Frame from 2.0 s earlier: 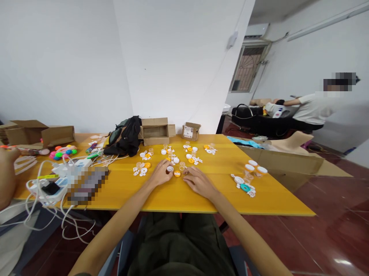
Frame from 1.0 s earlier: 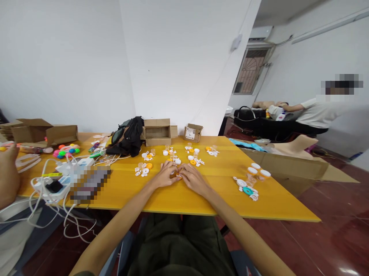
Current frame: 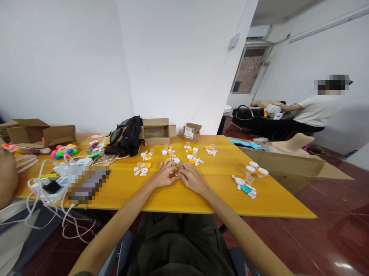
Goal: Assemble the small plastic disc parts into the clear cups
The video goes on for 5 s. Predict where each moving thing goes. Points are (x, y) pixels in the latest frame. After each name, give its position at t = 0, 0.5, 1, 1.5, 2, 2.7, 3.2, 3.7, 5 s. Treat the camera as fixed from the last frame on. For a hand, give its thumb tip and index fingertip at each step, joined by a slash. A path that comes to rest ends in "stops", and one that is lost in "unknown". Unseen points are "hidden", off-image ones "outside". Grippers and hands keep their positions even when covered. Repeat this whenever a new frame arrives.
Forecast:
white plastic disc insert: hidden hidden hidden hidden hidden (170, 170) (172, 169) (176, 172) (177, 174)
left hand: (179, 178)/(180, 175) (178, 178)/(179, 175) (179, 178)/(179, 175) (178, 178)/(179, 175) (178, 178)/(179, 175) (170, 175)/(174, 169) (172, 172)/(172, 171) (177, 175)/(176, 174) (178, 178)/(177, 175)

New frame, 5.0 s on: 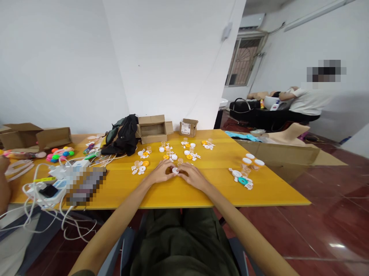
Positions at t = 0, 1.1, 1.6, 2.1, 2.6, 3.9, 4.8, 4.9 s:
right hand: (177, 174)/(174, 174) (177, 172)/(176, 177) (177, 172)/(175, 175) (174, 169)/(173, 168) (172, 168)/(172, 168) (179, 164)/(177, 163) (187, 167)/(184, 166) (187, 166)/(184, 167)

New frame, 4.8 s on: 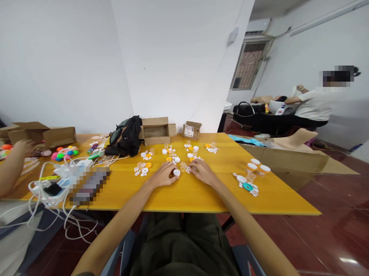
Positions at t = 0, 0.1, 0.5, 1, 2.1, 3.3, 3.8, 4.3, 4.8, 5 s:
small white plastic part: (188, 169) (188, 169) (190, 164) (176, 165) (175, 162) stops
left hand: (176, 177)/(176, 175) (176, 177)/(177, 175) (177, 174)/(178, 171) (176, 165)/(175, 167) (175, 162)/(173, 161) (176, 163)/(170, 163) (177, 164)/(170, 163) (175, 162)/(173, 162) stops
right hand: (190, 169)/(187, 169) (190, 169)/(186, 169) (190, 165)/(190, 167) (182, 167)/(180, 169) (176, 164)/(176, 165) (177, 161)/(176, 160) stops

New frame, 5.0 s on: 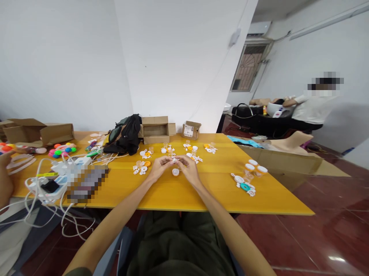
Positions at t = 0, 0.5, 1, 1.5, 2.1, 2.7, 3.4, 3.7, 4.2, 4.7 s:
right hand: (175, 161)/(172, 160) (175, 162)/(171, 160) (174, 162)/(171, 161) (174, 161)/(172, 161) (183, 158)/(180, 158) (188, 171)/(188, 172) (171, 159)/(167, 159) stops

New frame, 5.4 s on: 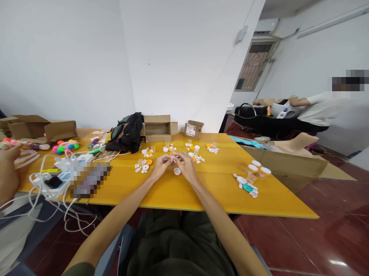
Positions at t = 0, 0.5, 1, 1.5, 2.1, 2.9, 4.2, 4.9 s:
small white plastic part: (172, 158) (172, 158) (174, 157) (175, 159) (180, 163) (177, 168) hidden hidden
left hand: (176, 159)/(173, 162) (176, 159)/(174, 162) (176, 159)/(174, 162) (177, 160)/(174, 163) (179, 175)/(177, 167) (179, 175)/(177, 172) stops
right hand: (174, 157)/(170, 158) (174, 157)/(170, 157) (174, 158)/(170, 157) (175, 158)/(171, 160) (178, 162)/(175, 165) (175, 168)/(173, 171) (171, 169)/(174, 168) (185, 165)/(178, 162)

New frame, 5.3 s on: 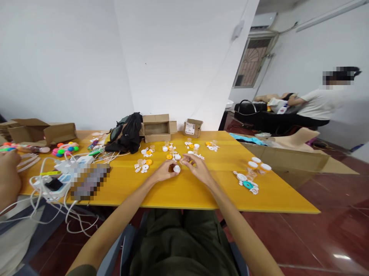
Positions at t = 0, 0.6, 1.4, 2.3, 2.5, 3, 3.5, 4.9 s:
white plastic disc insert: (177, 169) (177, 166) (177, 165) (178, 165) (178, 166) (177, 166) (177, 165) (175, 161)
left hand: (177, 174)/(178, 169) (180, 172)/(178, 164) (180, 171)/(179, 163) (180, 171)/(179, 163) (180, 171)/(180, 164) (181, 172)/(179, 164) (181, 171)/(179, 163) (180, 168)/(177, 161)
right hand: (182, 163)/(178, 158) (179, 169)/(177, 165) (179, 165)/(179, 168) (177, 168)/(179, 168) (179, 164)/(182, 173) (178, 164)/(181, 173) (176, 168)/(179, 168) (176, 164)/(176, 163)

